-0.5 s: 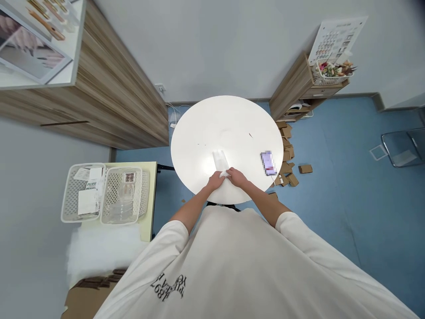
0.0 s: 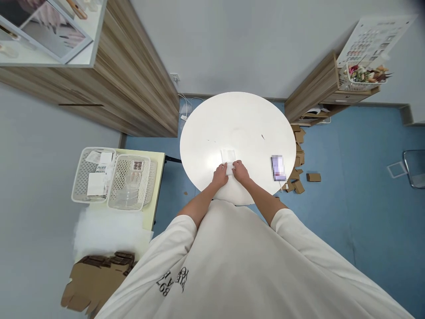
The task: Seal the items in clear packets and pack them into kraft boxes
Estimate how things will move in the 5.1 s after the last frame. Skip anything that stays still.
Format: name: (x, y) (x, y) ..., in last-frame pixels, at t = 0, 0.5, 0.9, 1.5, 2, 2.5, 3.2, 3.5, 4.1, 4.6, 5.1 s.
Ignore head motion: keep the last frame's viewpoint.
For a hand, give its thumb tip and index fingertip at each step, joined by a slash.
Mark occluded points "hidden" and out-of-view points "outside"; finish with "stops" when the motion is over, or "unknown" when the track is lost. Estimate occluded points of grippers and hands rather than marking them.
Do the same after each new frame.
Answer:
white bubble wrap packet: (229, 161) (229, 166) (228, 169) (228, 167) (216, 163) (198, 155) stops
left hand: (227, 176)/(227, 164) (226, 179)/(228, 171) (226, 176)/(226, 172) (222, 180)/(226, 169) (210, 178)/(216, 167) (192, 170)/(197, 158) (204, 177)/(205, 166) (213, 196)/(212, 184) (190, 229)/(185, 217) (132, 283)/(123, 273) (122, 305)/(113, 300)
right hand: (235, 170)/(233, 165) (236, 179)/(232, 171) (235, 176)/(231, 172) (233, 171)/(232, 168) (222, 172)/(219, 167) (204, 168)/(201, 159) (222, 178)/(221, 169) (229, 194)/(226, 184) (205, 217)/(201, 207) (143, 263)/(137, 255) (123, 290)/(115, 287)

